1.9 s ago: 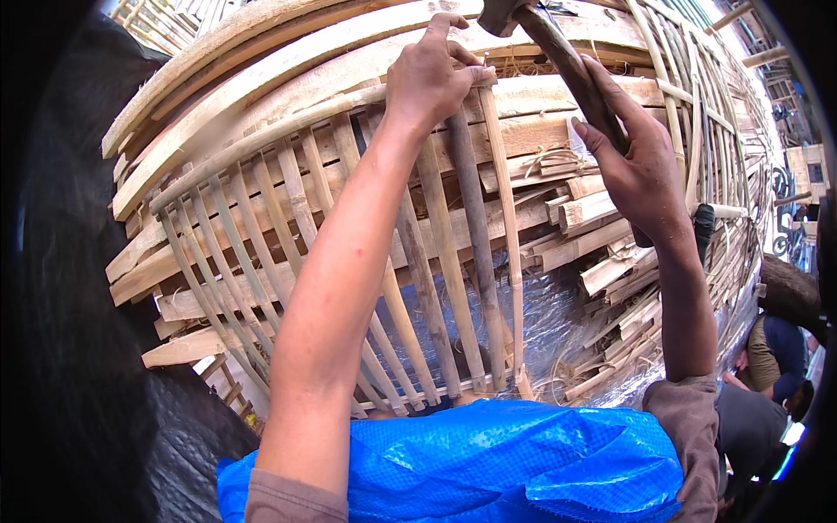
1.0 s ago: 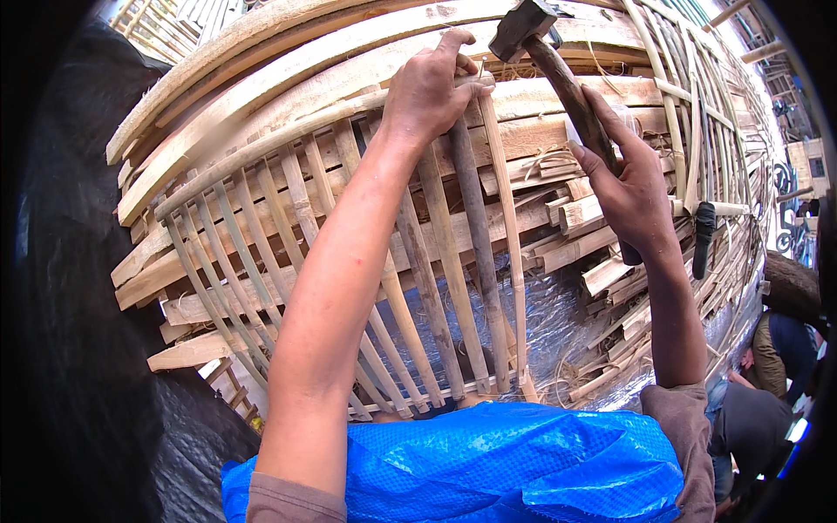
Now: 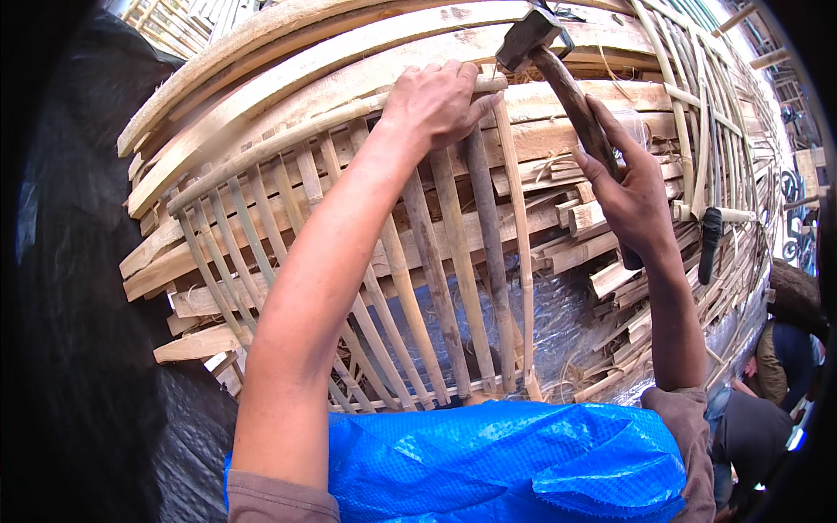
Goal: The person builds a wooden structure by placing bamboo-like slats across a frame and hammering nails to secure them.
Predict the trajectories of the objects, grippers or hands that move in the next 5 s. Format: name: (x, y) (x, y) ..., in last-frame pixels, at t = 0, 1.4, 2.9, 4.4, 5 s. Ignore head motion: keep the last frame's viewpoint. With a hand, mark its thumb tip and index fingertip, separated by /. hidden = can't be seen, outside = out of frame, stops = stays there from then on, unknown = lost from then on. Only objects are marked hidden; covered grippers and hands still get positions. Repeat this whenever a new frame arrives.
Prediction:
hammer with wooden handle: (568, 94) (609, 69) (555, 90) (551, 77) (616, 52)
left hand: (494, 89)/(467, 73) (467, 70)/(460, 56) (461, 65)/(459, 55) (464, 73)/(459, 63) (463, 69)/(458, 56)
right hand: (581, 154)/(590, 99) (610, 120)/(614, 49) (581, 161)/(570, 97) (574, 134)/(570, 67) (604, 131)/(619, 54)

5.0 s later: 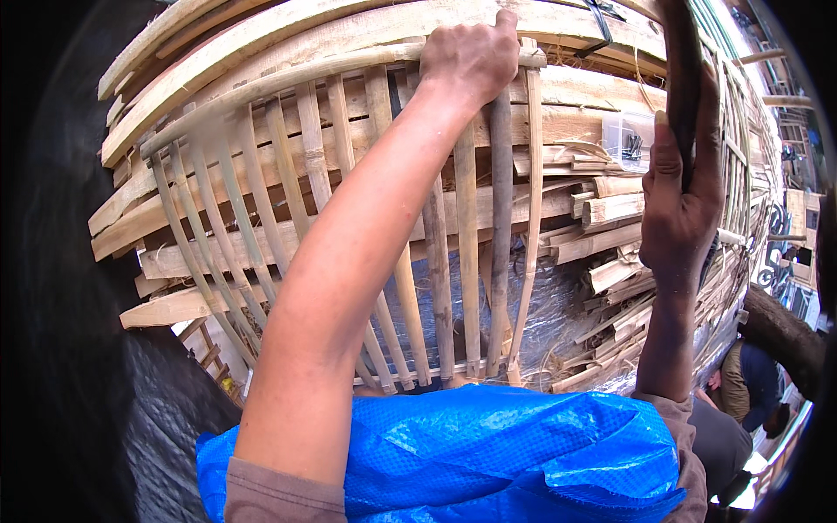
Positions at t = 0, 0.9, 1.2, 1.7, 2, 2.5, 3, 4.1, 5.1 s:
hammer with wooden handle: (683, 65) (736, 71) (689, 65) (683, 107) (590, 121) (596, 102) (648, 125) (620, 249) (607, 256)
bamboo slat panel: (392, 233) (392, 233) (392, 233) (392, 233) (392, 233) (392, 233) (392, 233) (346, 218) (343, 214)
left hand: (497, 36)/(492, 22) (506, 35)/(499, 22) (499, 35)/(492, 22) (500, 34)/(492, 27) (502, 30)/(492, 27) (500, 32)/(489, 20) (498, 35)/(491, 31) (159, 121)/(141, 129) (163, 125)/(164, 149)
right hand: (650, 135)/(687, 69) (675, 134)/(716, 81) (674, 123)/(714, 68) (658, 150)/(692, 111) (575, 172)/(591, 147) (585, 151)/(596, 129) (614, 171)/(623, 161) (593, 276)/(603, 259) (567, 273)/(585, 262)

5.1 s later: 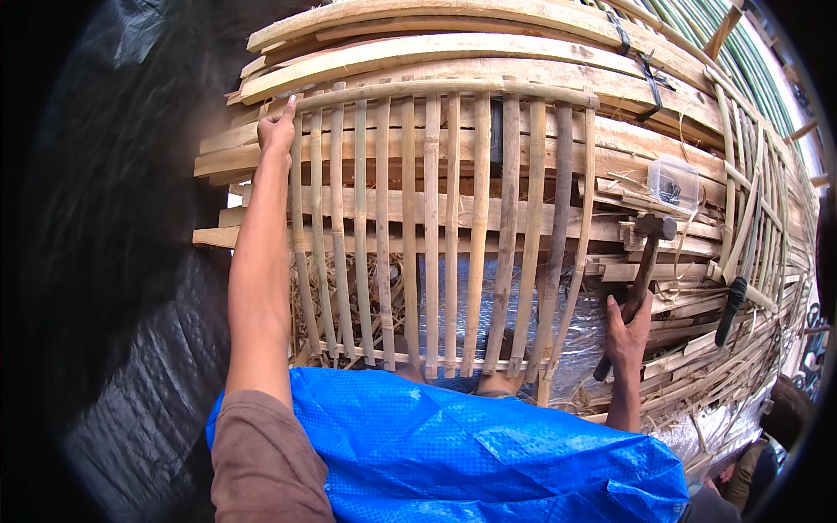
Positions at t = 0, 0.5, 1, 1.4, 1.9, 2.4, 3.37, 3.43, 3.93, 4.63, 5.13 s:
hammer with wooden handle: (645, 271) (640, 271) (688, 274) (726, 241) (712, 262) stops
bamboo slat panel: (425, 225) (426, 224) (437, 223) (430, 215) (434, 216) (440, 219) (446, 218) (444, 221) (437, 229) (434, 230) (463, 181)
small metal nail: hidden hidden hidden hidden hidden hidden hidden hidden (611, 172) (575, 219) hidden
left hand: (294, 98)/(286, 119) (299, 96)/(271, 107) (290, 99)/(272, 112) (292, 92)/(276, 90) (303, 176)/(310, 158) (311, 204)/(316, 194) (317, 220)/(326, 213) (317, 220)/(326, 212) (291, 175)/(276, 184) (293, 183)/(300, 197) (304, 128)/(312, 146)
right hand: (611, 297)/(627, 292) (609, 298)/(626, 292) (664, 296)/(679, 292) (713, 259)/(729, 250) (681, 178)/(677, 174) (662, 193)/(653, 184) (666, 184)/(670, 180) (667, 184)/(670, 179) (612, 173)/(617, 175) (575, 225)/(579, 228) (616, 139)/(617, 144)

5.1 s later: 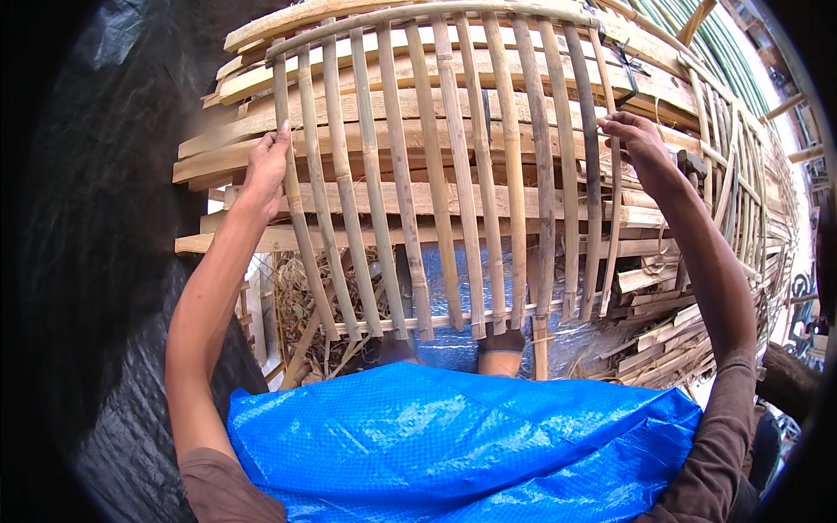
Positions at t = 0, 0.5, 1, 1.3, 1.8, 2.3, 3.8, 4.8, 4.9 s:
bamboo slat panel: (452, 170) (473, 200) (476, 209) (486, 221) (498, 221) (500, 219) (504, 216) (509, 215) (507, 209)
clear plastic nail container: (660, 165) (660, 165) (660, 165) (660, 165) (660, 165) (669, 163) (602, 40) (585, 34) (585, 34)
left hand: (287, 123)/(295, 142) (317, 139)/(321, 162) (325, 151)/(323, 176) (339, 157)/(336, 182) (359, 157)/(351, 182) (364, 160)/(358, 184) (366, 163)/(361, 187) (376, 142)/(372, 168) (375, 134)/(371, 159)
right hand: (601, 125)/(601, 130) (607, 171)/(608, 177) (608, 184)/(612, 191) (617, 196)/(621, 203) (635, 197)/(637, 202) (658, 187)/(660, 190) (621, 43)/(622, 43) (656, 180)/(654, 186) (661, 173)/(657, 178)

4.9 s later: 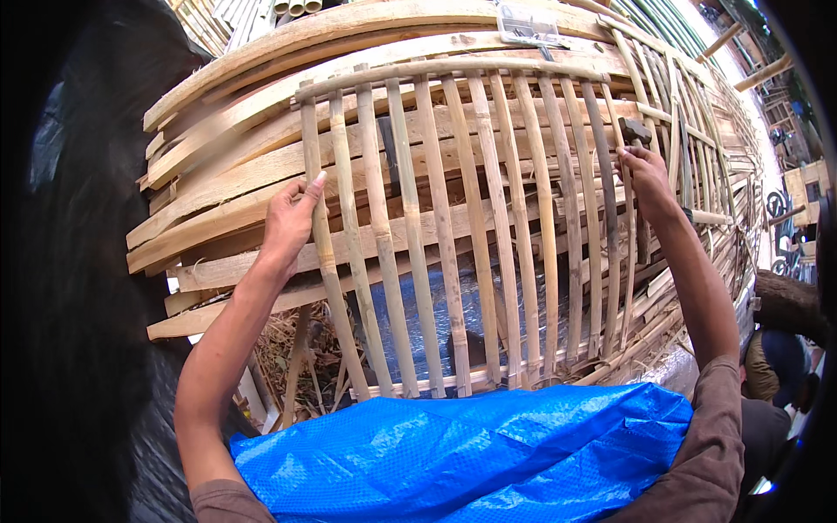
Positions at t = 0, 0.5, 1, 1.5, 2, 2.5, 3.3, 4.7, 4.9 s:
hammer with wooden handle: (637, 137) (637, 137) (637, 137) (637, 137) (637, 137) (641, 152) (657, 138) (465, 127) (418, 131)
small metal nail: hidden hidden hidden (490, 135) (404, 183) (303, 130) (318, 130) stops
left hand: (322, 175)/(322, 201) (348, 206)/(347, 228) (353, 215)/(347, 233) (366, 213)/(354, 183) (389, 186)/(386, 165) (313, 124)/(312, 121) (324, 131)/(319, 120) (326, 133)/(320, 122) (328, 133)/(322, 126)
right hand: (617, 148)/(614, 152) (617, 147)/(616, 152) (615, 143)/(619, 143) (490, 143)/(492, 141) (442, 163)/(446, 150) (639, 158)/(640, 163) (653, 145)/(656, 148) (470, 139)/(478, 141) (431, 148)/(438, 135)

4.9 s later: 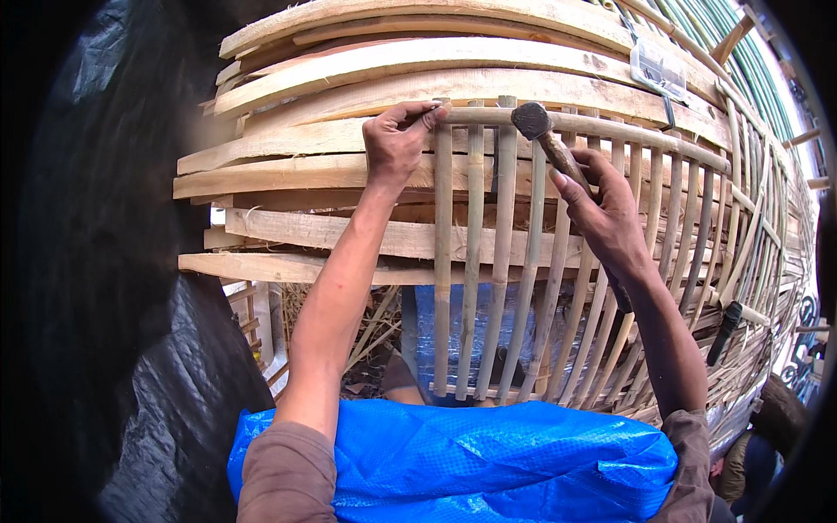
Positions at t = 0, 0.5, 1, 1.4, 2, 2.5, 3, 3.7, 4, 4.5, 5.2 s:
hammer with wooden handle: (565, 163) (467, 127) (419, 122) (416, 132) (423, 118) (430, 140) (475, 130) (420, 142) (417, 148) (429, 138) (494, 136)
left hand: (442, 115)/(437, 105) (453, 115)/(450, 110) (454, 115)/(451, 108) (454, 114)/(451, 111) (455, 113)/(452, 109) (458, 115)/(452, 112) (466, 132)/(450, 95) (458, 151)/(433, 110) (459, 151)/(436, 109) (459, 148)/(437, 107) (453, 158)/(427, 113)
right hand: (558, 176)/(562, 161) (494, 146)/(500, 119) (476, 139)/(479, 108) (478, 141)/(480, 109) (486, 129)/(488, 93) (494, 135)/(493, 106) (516, 134)/(520, 106) (487, 138)/(489, 106) (486, 145)/(483, 112) (489, 135)/(491, 104) (520, 127)/(532, 120)

